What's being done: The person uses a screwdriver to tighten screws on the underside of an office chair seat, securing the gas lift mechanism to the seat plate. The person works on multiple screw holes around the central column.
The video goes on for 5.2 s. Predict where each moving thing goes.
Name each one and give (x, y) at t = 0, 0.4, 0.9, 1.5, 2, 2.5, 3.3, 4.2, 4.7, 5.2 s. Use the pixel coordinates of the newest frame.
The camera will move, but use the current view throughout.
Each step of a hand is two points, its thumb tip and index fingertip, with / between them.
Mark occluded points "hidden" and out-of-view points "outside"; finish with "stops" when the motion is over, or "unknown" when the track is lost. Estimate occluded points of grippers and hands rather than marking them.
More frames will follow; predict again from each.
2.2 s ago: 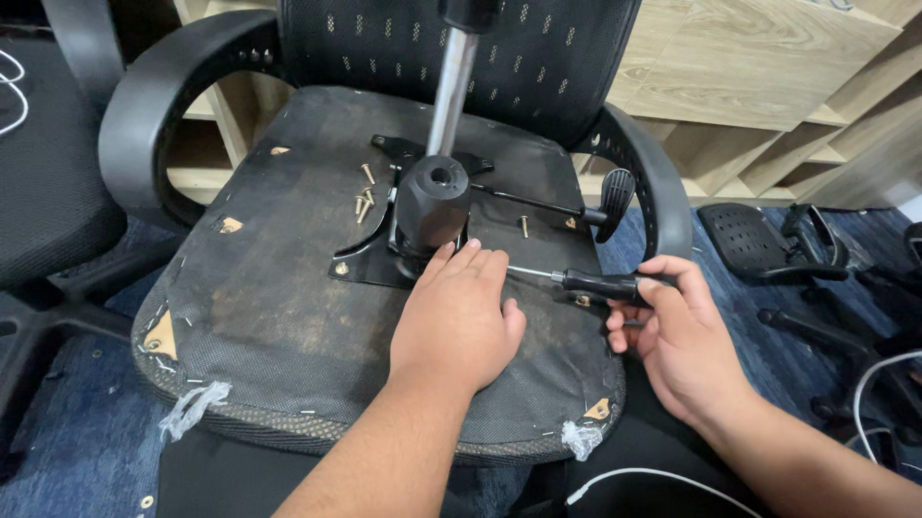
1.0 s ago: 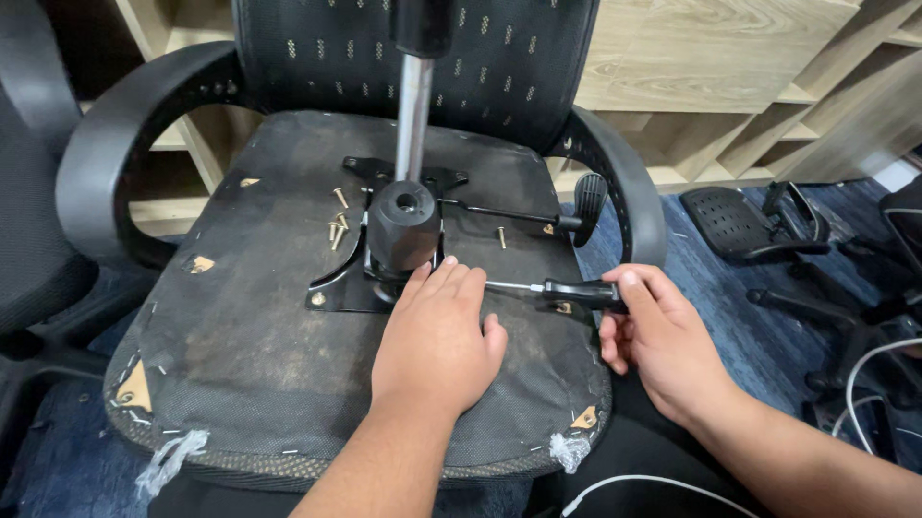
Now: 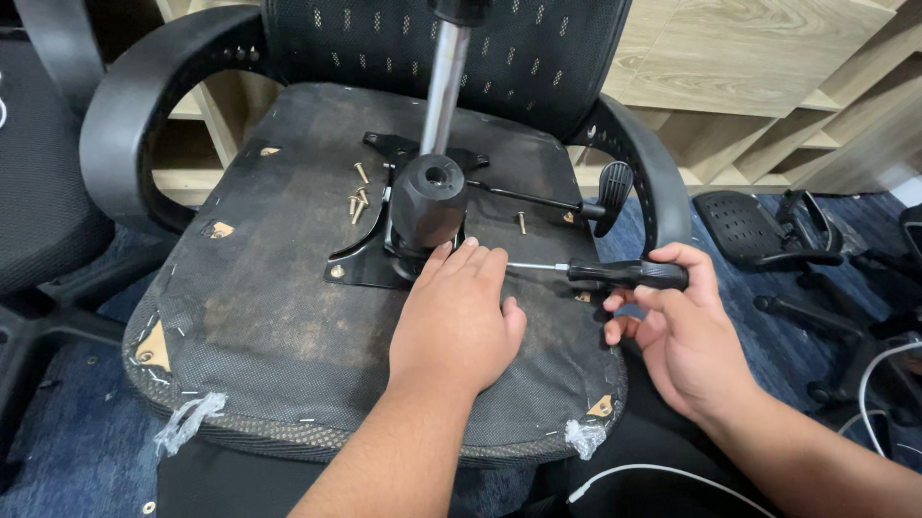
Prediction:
black-handled screwdriver: (599, 270) (601, 271) (611, 256) (593, 258) (586, 259) (587, 256) (629, 247) (637, 252) stops
black office chair with gas lift: (409, 233) (409, 233) (409, 233) (403, 236) (406, 230) (417, 225) (429, 230) stops
left hand: (511, 302)/(496, 256) (510, 299)/(497, 258) (497, 288)/(490, 251) (442, 246)/(381, 172) (425, 255)/(393, 181) (449, 241)/(408, 170) (548, 217)/(535, 201) (601, 263)/(603, 266) (610, 285)/(613, 274) (618, 273)/(629, 260)
right hand: (653, 293)/(658, 262) (652, 284)/(661, 257) (689, 264)/(682, 252) (654, 274)/(660, 252) (647, 277)/(655, 253) (646, 273)/(657, 253) (688, 276)/(702, 264) (697, 278)/(702, 269) stops

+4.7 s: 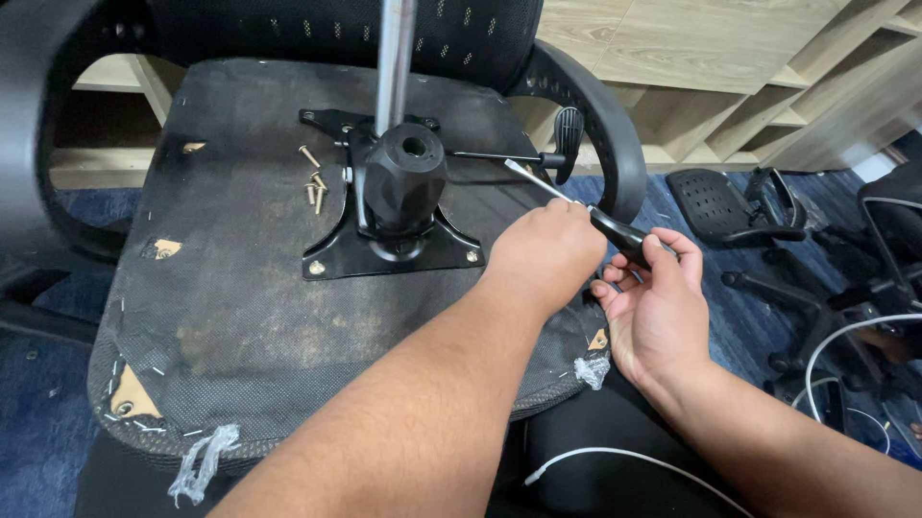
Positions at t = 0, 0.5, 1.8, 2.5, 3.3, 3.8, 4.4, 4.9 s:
black-handled screwdriver: (598, 219) (600, 216) (704, 194) (679, 165) (659, 140) (660, 141) (663, 150) (660, 142)
left hand: (573, 253)/(575, 241) (581, 241)/(591, 226) (575, 243)/(569, 239) (574, 244)/(566, 244) (573, 240)/(574, 243) stops
right hand: (655, 241)/(654, 232) (659, 241)/(660, 233) (789, 168)/(774, 165) (745, 135)/(749, 69) (722, 82)/(718, 24) (733, 90)/(744, 38) (741, 108)/(758, 55) (747, 92)/(757, 36)

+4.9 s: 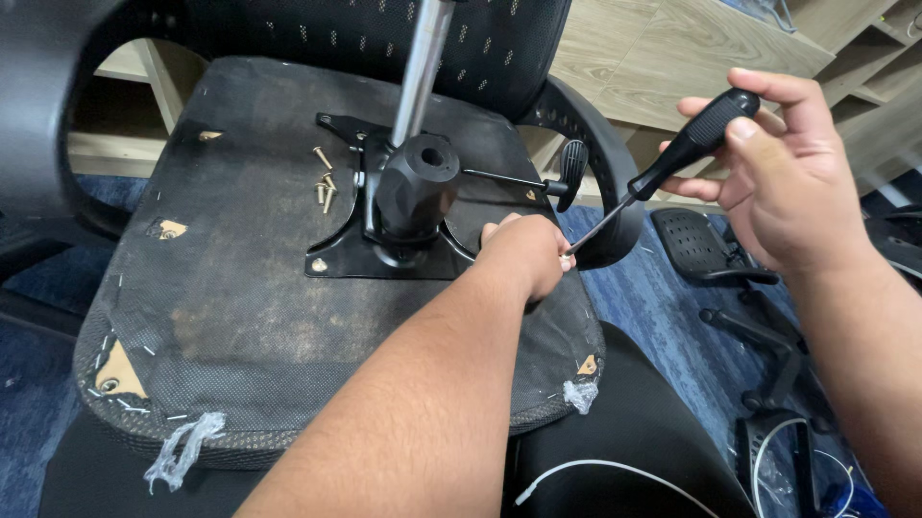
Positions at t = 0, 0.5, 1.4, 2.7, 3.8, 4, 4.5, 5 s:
right hand: (735, 137)/(745, 88) (707, 123)/(736, 78) (736, 120)/(739, 98) (742, 134)/(746, 112) (739, 139)/(747, 106) (725, 135)/(754, 107) (732, 128)/(739, 104) (735, 137)/(749, 112)

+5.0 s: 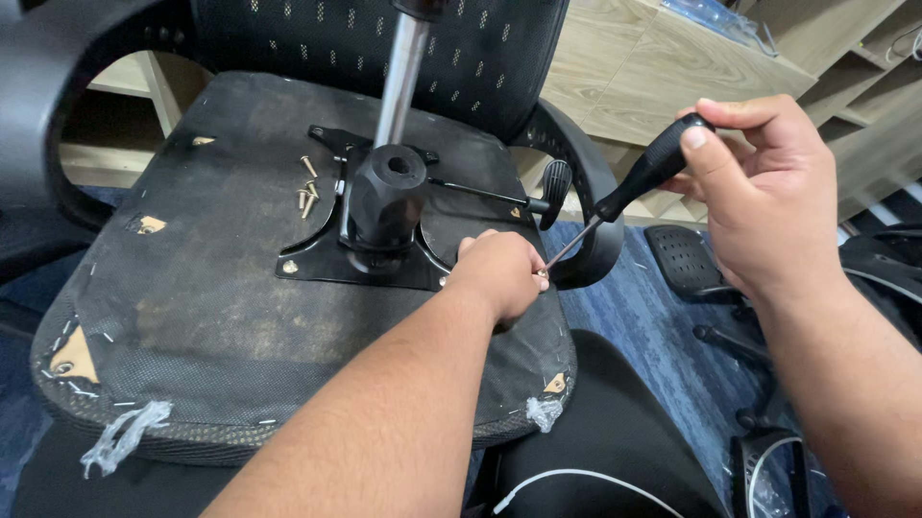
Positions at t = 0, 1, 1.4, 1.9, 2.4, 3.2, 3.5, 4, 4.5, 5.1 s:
right hand: (696, 147)/(709, 123) (710, 151)/(708, 125) (706, 147)/(711, 125) (684, 140)/(694, 112) (710, 146)/(709, 120) (712, 151)/(718, 132) (700, 142)/(710, 121) (689, 153)/(706, 127) (682, 144)/(703, 126) (679, 153)/(696, 118)

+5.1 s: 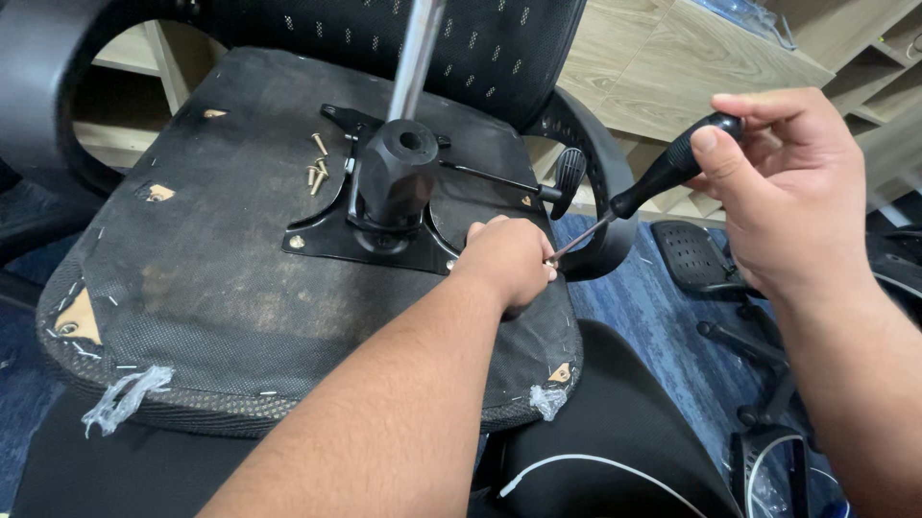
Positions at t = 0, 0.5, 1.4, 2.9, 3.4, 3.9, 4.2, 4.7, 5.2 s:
right hand: (701, 137)/(720, 101) (731, 133)/(733, 112) (714, 144)/(732, 121) (719, 143)/(727, 113) (691, 130)/(710, 100) (713, 123)/(720, 97) (694, 116)/(712, 94) (714, 130)/(714, 108) (702, 129)/(724, 84)

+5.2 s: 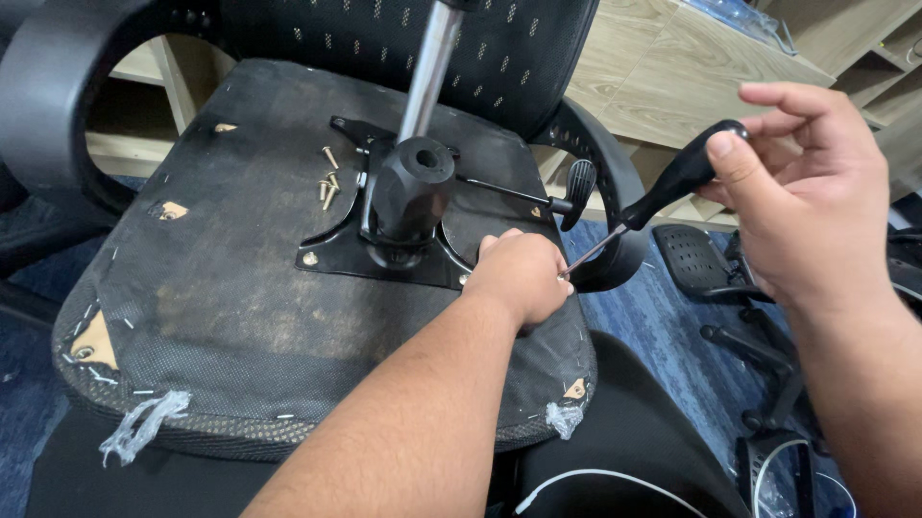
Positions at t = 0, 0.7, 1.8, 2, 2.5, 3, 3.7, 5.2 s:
right hand: (722, 144)/(745, 99) (728, 150)/(734, 123) (724, 146)/(743, 123) (744, 148)/(748, 126) (723, 149)/(745, 124) (721, 147)/(742, 119) (724, 138)/(740, 122) (742, 157)/(742, 131)

